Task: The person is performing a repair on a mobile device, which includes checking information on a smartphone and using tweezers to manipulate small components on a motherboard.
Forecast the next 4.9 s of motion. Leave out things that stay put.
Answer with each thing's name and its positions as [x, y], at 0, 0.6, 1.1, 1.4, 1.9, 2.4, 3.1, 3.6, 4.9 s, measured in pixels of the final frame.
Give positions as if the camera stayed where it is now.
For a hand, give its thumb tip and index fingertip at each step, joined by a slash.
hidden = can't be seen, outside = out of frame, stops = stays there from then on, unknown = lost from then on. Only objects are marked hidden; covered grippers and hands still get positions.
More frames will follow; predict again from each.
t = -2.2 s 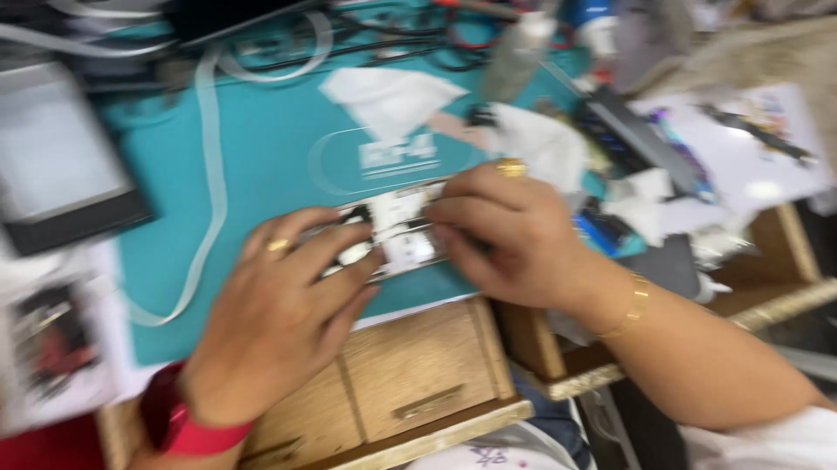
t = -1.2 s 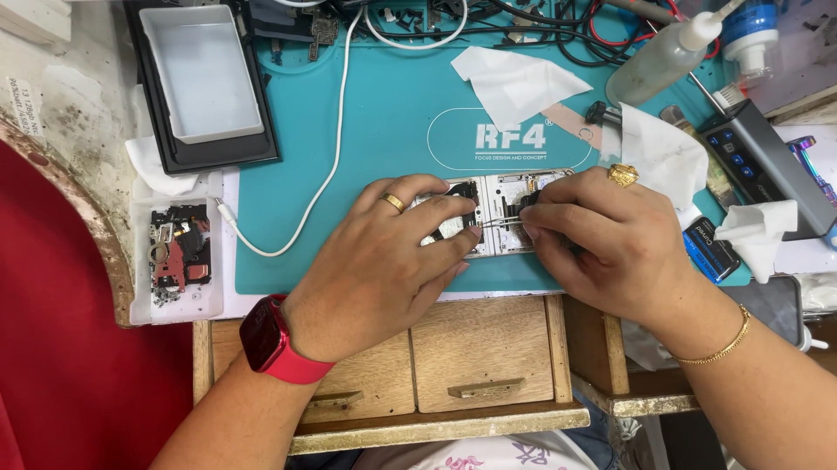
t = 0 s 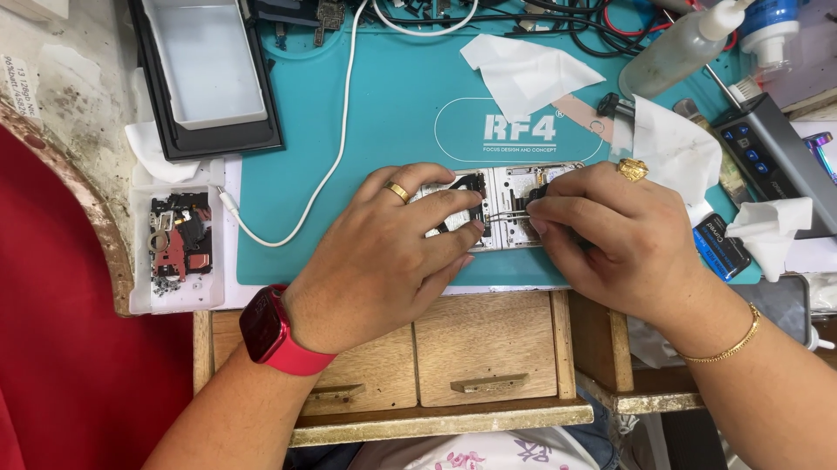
left hand: [471, 254]/[478, 233] [469, 253]/[477, 233] [469, 248]/[470, 238] [470, 245]/[465, 243] [467, 241]/[460, 245] [465, 243]/[459, 246] [465, 243]/[458, 246] [464, 240]/[455, 248] [467, 249]/[474, 235]

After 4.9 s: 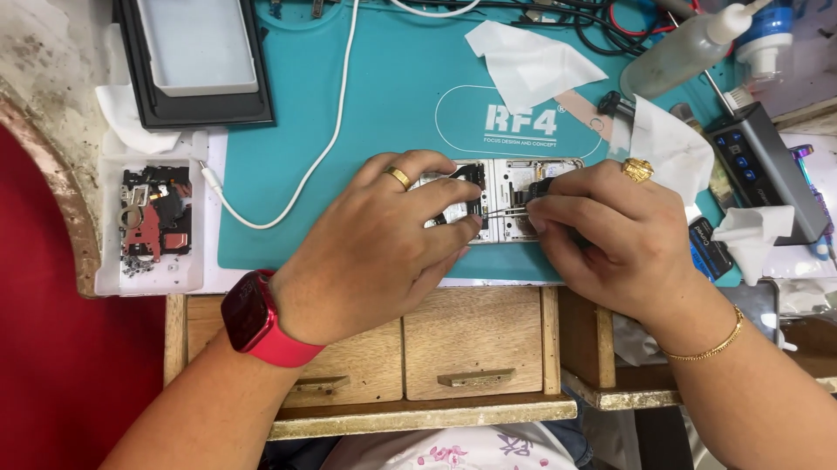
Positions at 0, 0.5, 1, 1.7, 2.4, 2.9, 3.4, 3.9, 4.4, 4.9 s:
metal tweezers: [519, 211] [516, 212] [515, 212] [516, 213] [522, 206] [518, 208] [518, 208] [517, 208] [542, 229] [560, 233]
smartphone in grey case: [751, 307] [751, 307] [751, 307] [751, 307] [751, 307] [751, 307] [751, 307] [751, 307] [751, 307] [696, 307]
left hand: [466, 241]/[474, 227] [467, 240]/[473, 228] [468, 235]/[475, 227] [468, 239]/[476, 216] [461, 244]/[483, 197] [461, 242]/[480, 204] [458, 243]/[480, 206] [459, 241]/[487, 204] [484, 241]/[501, 209] [484, 242]/[496, 215]
right hand: [542, 210]/[536, 213] [539, 211]/[535, 211] [537, 211]/[533, 211] [539, 208]/[534, 211] [545, 204]/[541, 205] [539, 206]/[538, 207] [541, 205]/[539, 211] [546, 202]/[532, 200] [538, 222]/[523, 205] [704, 366]/[722, 282]

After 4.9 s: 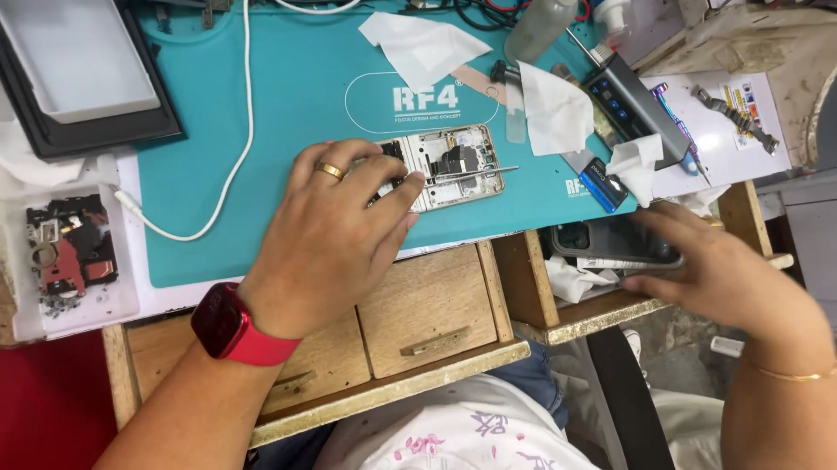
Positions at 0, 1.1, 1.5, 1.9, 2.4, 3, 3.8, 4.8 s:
smartphone in grey case: [615, 242] [517, 387] [504, 420] [495, 373] [485, 328] [485, 326] [477, 339] [507, 332]
left hand: [409, 211]/[414, 185] [353, 390]/[477, 256] [270, 370]/[429, 220] [280, 362]/[424, 218] outside/[379, 240] [365, 455]/[400, 297] [390, 414]/[428, 313] [431, 408]/[440, 381]
right hand: [630, 289]/[629, 215] [505, 460]/[453, 403] outside/[432, 412] [453, 453]/[430, 426] [462, 412]/[459, 385] [456, 410]/[451, 382] [503, 373]/[445, 284] [501, 379]/[448, 351]

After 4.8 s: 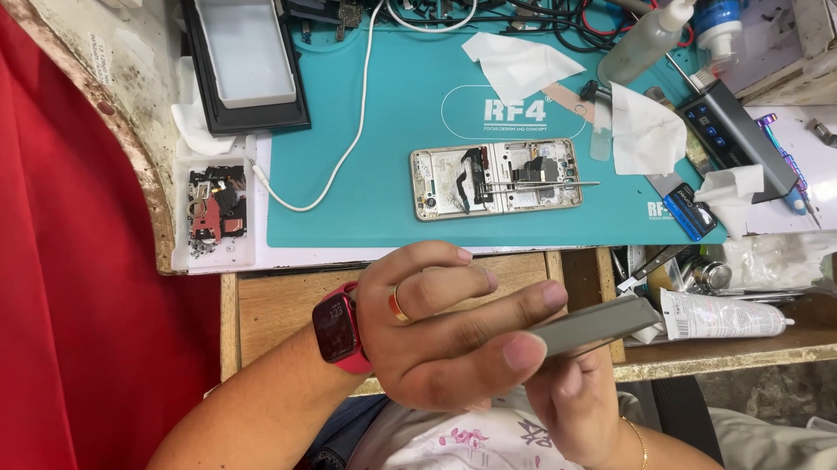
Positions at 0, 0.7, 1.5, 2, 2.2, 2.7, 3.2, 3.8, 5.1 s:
smartphone in grey case: [575, 332] [544, 317] [547, 313] [547, 314] [549, 311] [549, 310] [552, 310] [554, 312] [635, 302]
left hand: [506, 371]/[525, 340] [461, 331]/[507, 251] [466, 322]/[510, 241] [469, 325]/[509, 243] [473, 327]/[511, 241] [496, 338]/[518, 240] [476, 349]/[521, 238] [473, 348]/[520, 242] [534, 346]/[580, 255]
right hand: [566, 372]/[514, 341] [566, 361]/[506, 342] [555, 365]/[507, 334] [555, 364]/[510, 334] [556, 366]/[512, 342] [554, 365]/[514, 342] [562, 363]/[512, 345] [581, 349]/[524, 294] [576, 365]/[564, 333]

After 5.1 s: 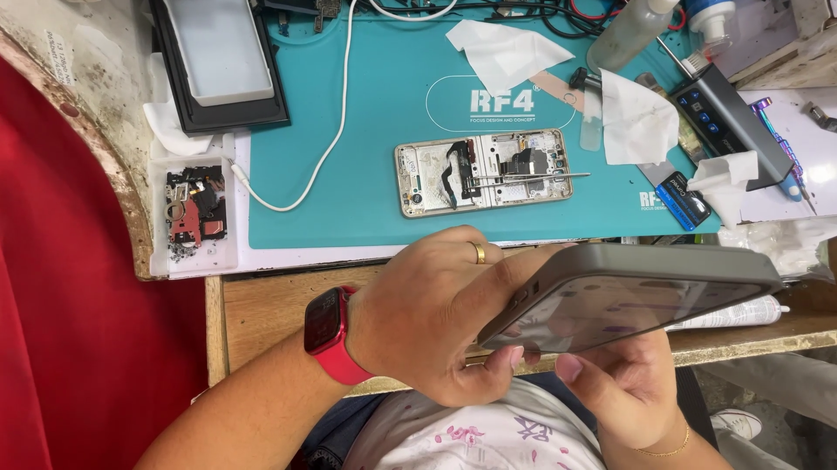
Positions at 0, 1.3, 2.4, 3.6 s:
smartphone in grey case: [624, 296] [607, 305] [609, 312] [591, 295]
left hand: [520, 344]/[565, 251] [502, 358]/[557, 278] [493, 347]/[551, 283] [486, 306]/[533, 260]
right hand: [566, 361]/[553, 329] [626, 341]/[532, 312] [575, 360]/[539, 341] [567, 351]/[534, 316]

